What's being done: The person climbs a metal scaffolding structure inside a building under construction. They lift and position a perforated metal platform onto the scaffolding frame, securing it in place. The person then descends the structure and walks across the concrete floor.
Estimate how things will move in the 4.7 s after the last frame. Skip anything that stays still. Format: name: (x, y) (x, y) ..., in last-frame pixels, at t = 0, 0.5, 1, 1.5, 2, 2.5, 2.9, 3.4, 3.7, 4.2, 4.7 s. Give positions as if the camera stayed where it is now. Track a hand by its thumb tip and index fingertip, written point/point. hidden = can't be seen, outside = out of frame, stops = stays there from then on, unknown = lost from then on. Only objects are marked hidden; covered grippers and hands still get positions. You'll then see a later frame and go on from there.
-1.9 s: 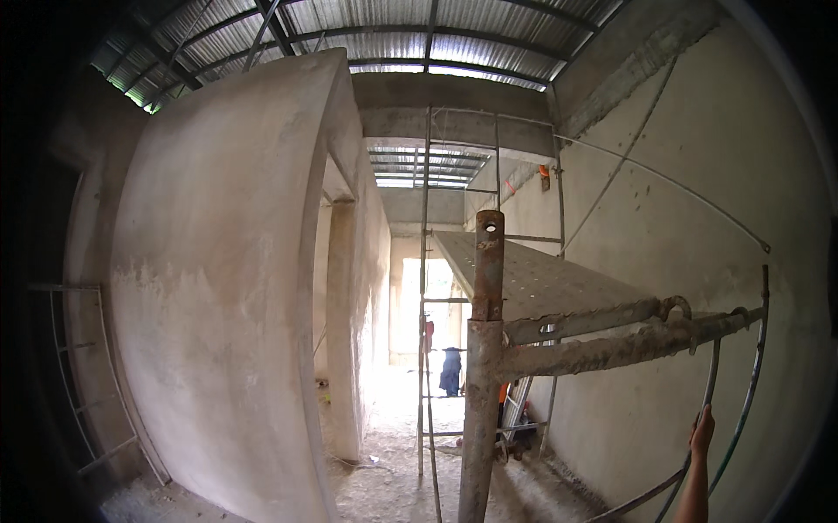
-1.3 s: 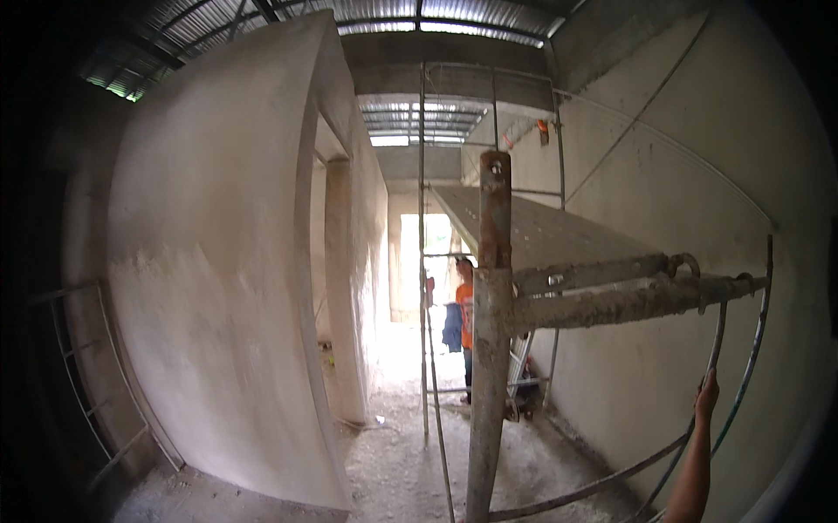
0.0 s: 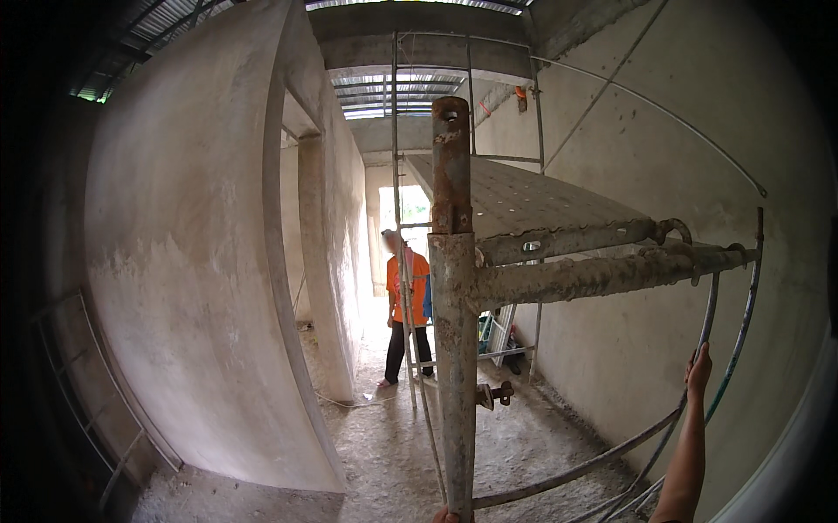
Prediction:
metal scaffolding frame: (550, 281) (545, 279) (551, 280) (529, 348) (532, 413) (515, 514) (446, 522) (419, 378) (419, 378) (419, 378) (441, 336)
left hand: (455, 514)/(464, 517) (454, 512)/(461, 506) (459, 510)/(465, 504) (457, 515)/(468, 508) (456, 513)/outside outside outside (339, 407)/(344, 405) (321, 296)/(325, 293) (358, 308)/(359, 304) (402, 327)/(402, 326)
right hand: (708, 343)/(697, 361) (708, 342)/(696, 360) (706, 343)/(696, 360) (695, 363)/(695, 360) (442, 481)/(445, 446) (464, 492)/(476, 481) (482, 481)/(500, 478) (389, 427)/(393, 421) (382, 385)/(384, 382) (386, 350)/(388, 349) (403, 317)/(408, 316)

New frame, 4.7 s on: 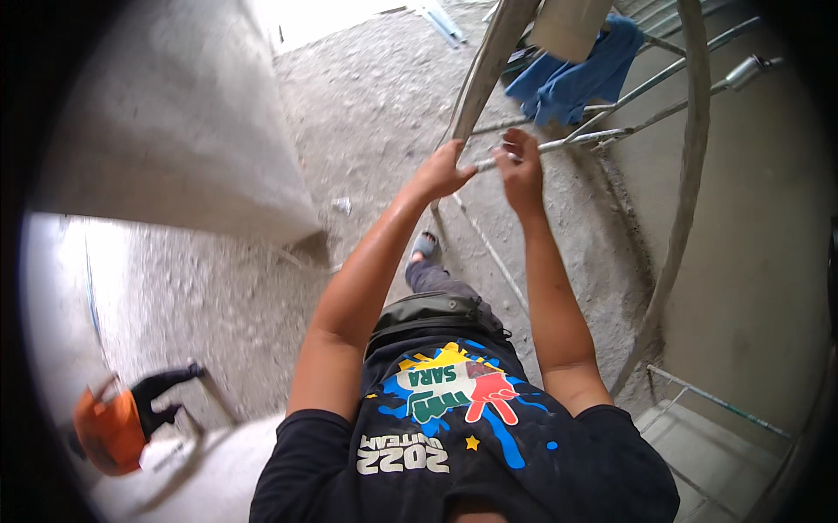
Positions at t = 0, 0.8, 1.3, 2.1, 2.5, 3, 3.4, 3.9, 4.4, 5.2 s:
metal scaffolding frame: (550, 146) (520, 104) (448, 33) (574, 382) (574, 382) (574, 382) (636, 507) outside outside outside
left hand: (478, 170)/(465, 145) (481, 131)/(478, 119) (415, 141)/(417, 154) (443, 284)/(426, 277) (542, 440)/(537, 431) (565, 520)/(575, 509) outside outside outside outside
right hand: (497, 153)/(510, 139) (451, 99)/(466, 102) (396, 115)/(423, 107) (479, 372)/(473, 372) (490, 453)/(480, 450) outside outside outside outside outside

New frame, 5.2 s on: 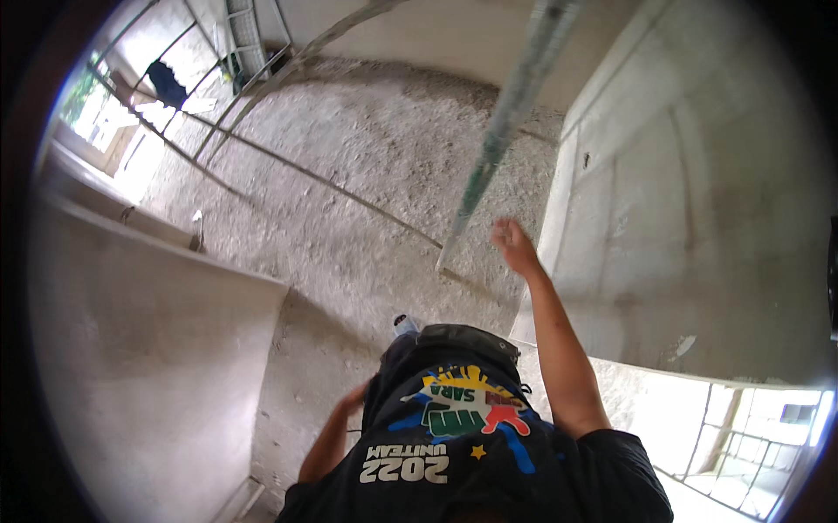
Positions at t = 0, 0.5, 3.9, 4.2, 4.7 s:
left hand: (375, 372)/(383, 376) (390, 310)/(385, 316) unknown
right hand: (492, 235)/(498, 224) (519, 353)/(517, 356) unknown

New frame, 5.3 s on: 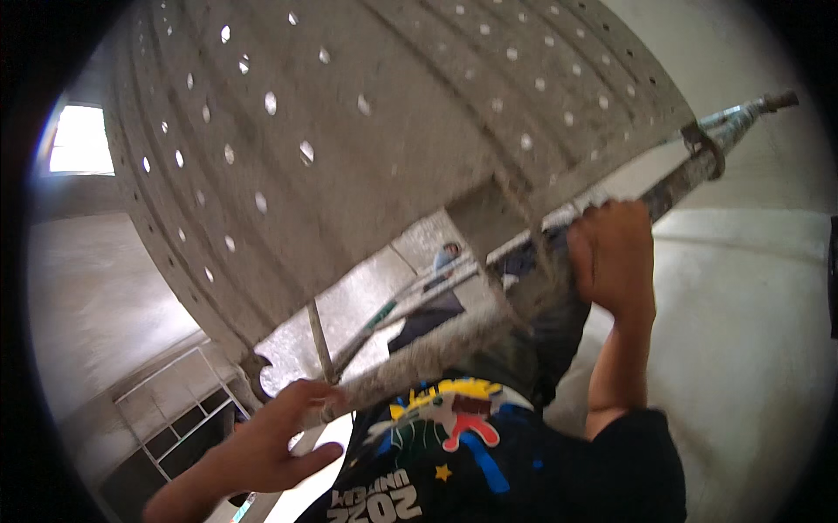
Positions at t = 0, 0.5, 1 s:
left hand: (343, 468)/(334, 406) (410, 404)/(376, 389) (442, 395)/(405, 388)
right hand: (581, 235)/(592, 243) (570, 254)/(576, 255) (618, 292)/(614, 256)

